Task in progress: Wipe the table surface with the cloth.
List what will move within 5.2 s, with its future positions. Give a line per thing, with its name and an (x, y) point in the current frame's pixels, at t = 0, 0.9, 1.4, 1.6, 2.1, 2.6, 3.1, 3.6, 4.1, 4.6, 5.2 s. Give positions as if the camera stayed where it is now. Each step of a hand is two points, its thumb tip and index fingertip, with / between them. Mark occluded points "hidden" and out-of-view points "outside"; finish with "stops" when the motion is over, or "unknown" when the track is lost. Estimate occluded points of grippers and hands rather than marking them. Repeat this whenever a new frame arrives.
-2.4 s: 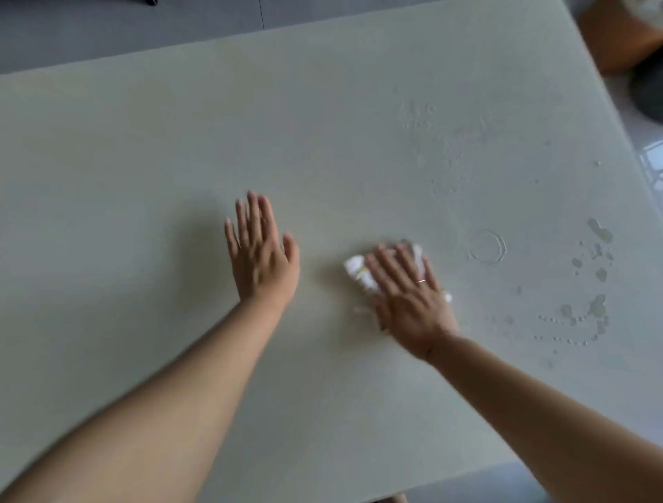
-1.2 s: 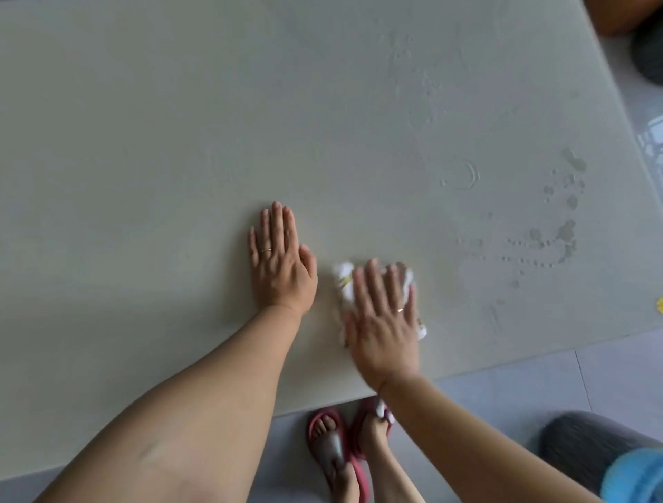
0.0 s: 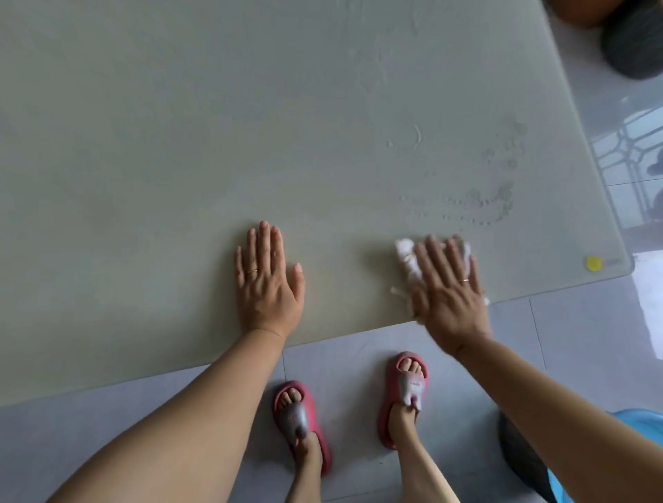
white patterned cloth: (439, 277) (430, 248) (444, 194) (425, 191) (375, 180) (374, 149) (359, 128) (351, 101) (343, 77) (349, 49) outside
left hand: (293, 265)/(270, 233) (354, 217)/(325, 187) (351, 218)/(324, 188) (351, 217)/(324, 189) (349, 210)/(323, 195) (324, 115)/(302, 89) (309, 106)/(290, 74) (306, 99)/(288, 77) (306, 102)/(289, 82) (306, 100)/(290, 79) (296, 24)/outside
right hand: (414, 282)/(420, 246) (412, 262)/(401, 229) (420, 202)/(419, 170) (395, 193)/(410, 158) (354, 185)/(358, 154) (348, 160)/(347, 130) (333, 136)/(332, 113) (332, 109)/(326, 86) (325, 91)/(317, 62) (336, 66)/(321, 40) outside

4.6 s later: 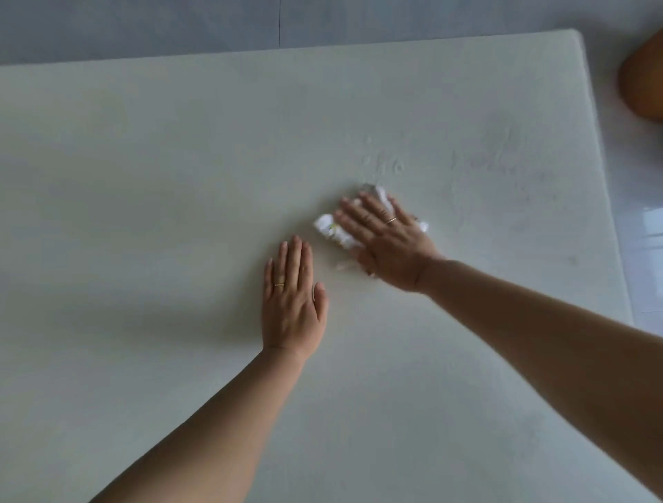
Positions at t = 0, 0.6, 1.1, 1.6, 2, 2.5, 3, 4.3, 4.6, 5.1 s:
white patterned cloth: (371, 225) (429, 159) (422, 131) (408, 117) (409, 81) (444, 63) (503, 70) (494, 208) (446, 263) (456, 298)
left hand: (314, 283)/(301, 247) (317, 182)/(296, 147) (315, 180)/(297, 148) (314, 179)/(296, 148) (338, 150)/(311, 118) (338, 148)/(310, 117) (338, 149)/(310, 112) (385, 199)/(366, 165) stops
right hand: (354, 243)/(341, 208) (404, 157)/(413, 125) (398, 125)/(413, 97) (385, 108)/(407, 80) (385, 78)/(394, 49) (418, 54)/(436, 29) (477, 62)/(498, 38) (467, 212)/(472, 182) (419, 270)/(418, 237) (434, 313)/(433, 274)

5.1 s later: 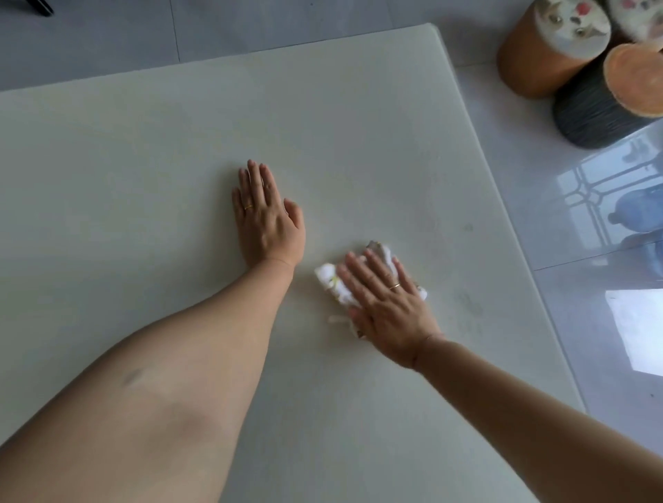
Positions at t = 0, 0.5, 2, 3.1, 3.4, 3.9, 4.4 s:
white patterned cloth: (371, 286) (410, 317) (508, 436) (539, 434) (531, 387) (505, 331) (495, 289)
left hand: (282, 201)/(260, 169) (333, 358)/(313, 317) (337, 375)/(319, 338) (415, 390)/(386, 349) (415, 394)/(388, 350) (410, 393)/(388, 349) (408, 395)/(385, 350)
right hand: (353, 305)/(346, 267) (386, 332)/(385, 292) (483, 440)/(488, 393) (506, 433)/(524, 391) (504, 397)/(503, 352) (479, 340)/(479, 299) (466, 293)/(480, 258)

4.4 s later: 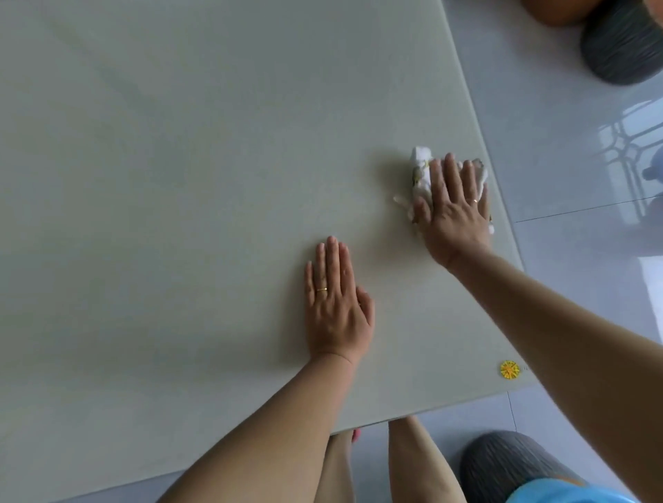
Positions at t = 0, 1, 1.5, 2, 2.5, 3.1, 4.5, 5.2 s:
white patterned cloth: (451, 192) (428, 114) (431, 73) (417, 34) outside outside (442, 156) (513, 226)
left hand: (354, 290)/(335, 248) (336, 122)/(311, 87) (335, 124)/(311, 94) (335, 121)/(311, 92) (328, 39)/(302, 3) (330, 31)/(301, 7) (393, 187)/(365, 167) (390, 199)/(365, 166)
right hand: (421, 196)/(439, 161) (403, 118)/(417, 83) (406, 76)/(422, 43) (393, 33)/(409, 1) (384, 0)/outside outside (420, 161)/(424, 132) (488, 227)/(499, 197)

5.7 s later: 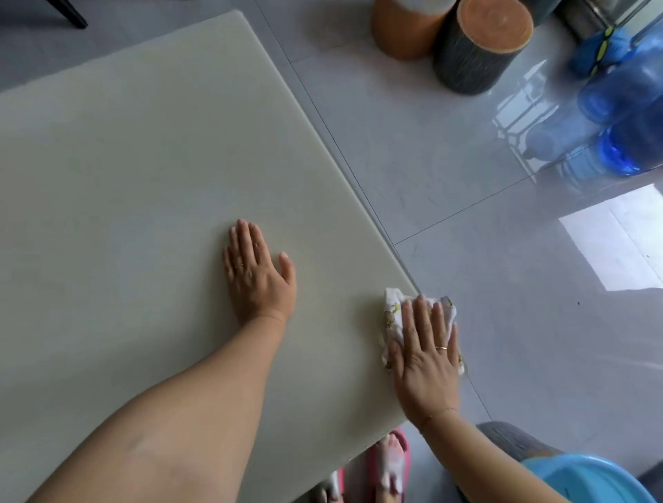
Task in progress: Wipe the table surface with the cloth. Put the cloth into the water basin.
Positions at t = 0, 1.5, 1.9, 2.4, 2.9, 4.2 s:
white patterned cloth: (423, 331) outside hidden hidden hidden outside
left hand: (279, 255)/(250, 229) outside unknown
right hand: (396, 338)/(408, 302) outside unknown

